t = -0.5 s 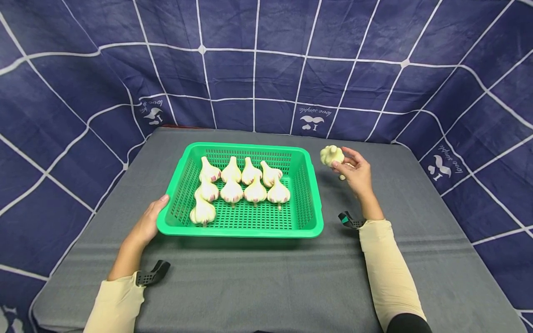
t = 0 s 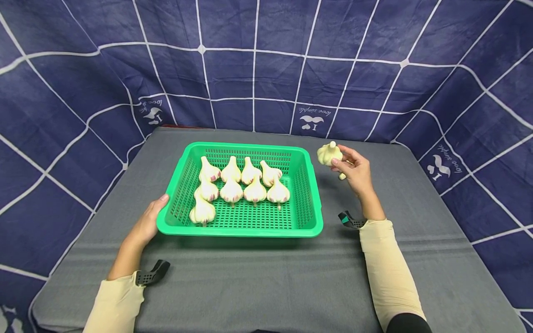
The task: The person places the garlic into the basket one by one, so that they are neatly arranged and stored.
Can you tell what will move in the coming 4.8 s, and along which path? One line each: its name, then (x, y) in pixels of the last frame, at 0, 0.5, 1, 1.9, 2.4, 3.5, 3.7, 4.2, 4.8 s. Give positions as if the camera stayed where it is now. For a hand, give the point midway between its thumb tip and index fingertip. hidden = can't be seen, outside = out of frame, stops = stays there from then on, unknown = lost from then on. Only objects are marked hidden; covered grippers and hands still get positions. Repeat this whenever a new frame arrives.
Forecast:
white garlic bulb: (329, 154) (326, 154) (322, 157) (314, 160) (312, 159) (291, 159) (284, 158) (267, 157) (240, 166)
right hand: (333, 153) (332, 154) (328, 155) (320, 153) (315, 155) (292, 160) (287, 159) (269, 158) (243, 169)

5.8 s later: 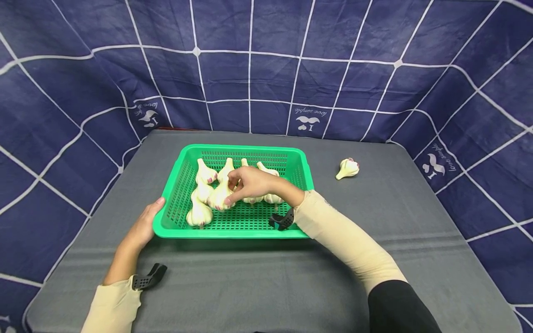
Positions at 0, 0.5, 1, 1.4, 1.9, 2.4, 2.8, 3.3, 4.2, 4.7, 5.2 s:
white garlic bulb: (220, 196) (225, 209) (225, 213) (228, 213) stops
right hand: (226, 197) (228, 209) (227, 212) (228, 212) (228, 209) (228, 205) (227, 195) (236, 179) (271, 165) (288, 160) (302, 156)

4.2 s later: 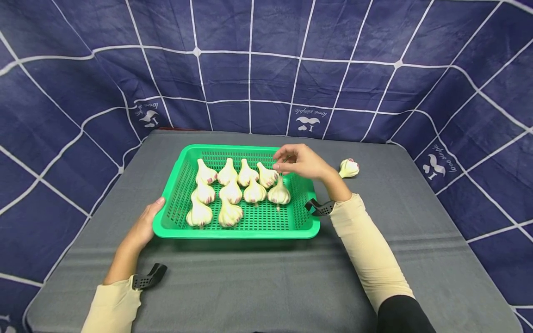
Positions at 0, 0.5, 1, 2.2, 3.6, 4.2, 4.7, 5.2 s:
right hand: (271, 165) (288, 160) (302, 157) (339, 164) (348, 170) (351, 169) (353, 169) (354, 166)

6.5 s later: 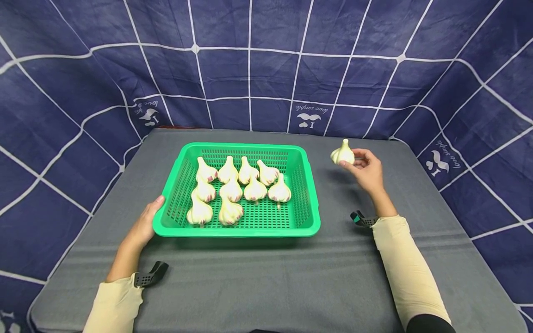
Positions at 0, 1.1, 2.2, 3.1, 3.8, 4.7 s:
white garlic bulb: (343, 155) (324, 160) (310, 163) (293, 164) (282, 170) (257, 182)
right hand: (347, 156) (328, 158) (313, 163) (296, 160) (279, 171) (255, 183)

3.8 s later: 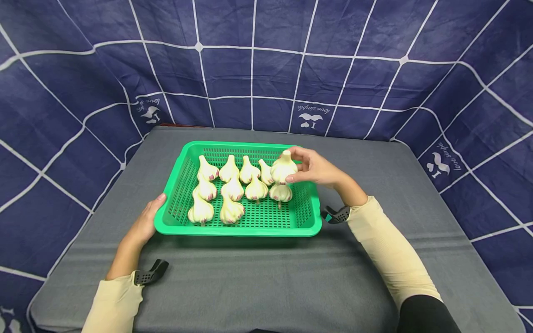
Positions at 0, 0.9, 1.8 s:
white garlic bulb: (284, 169) (259, 182) (255, 208)
right hand: (281, 171) (257, 182) (254, 208)

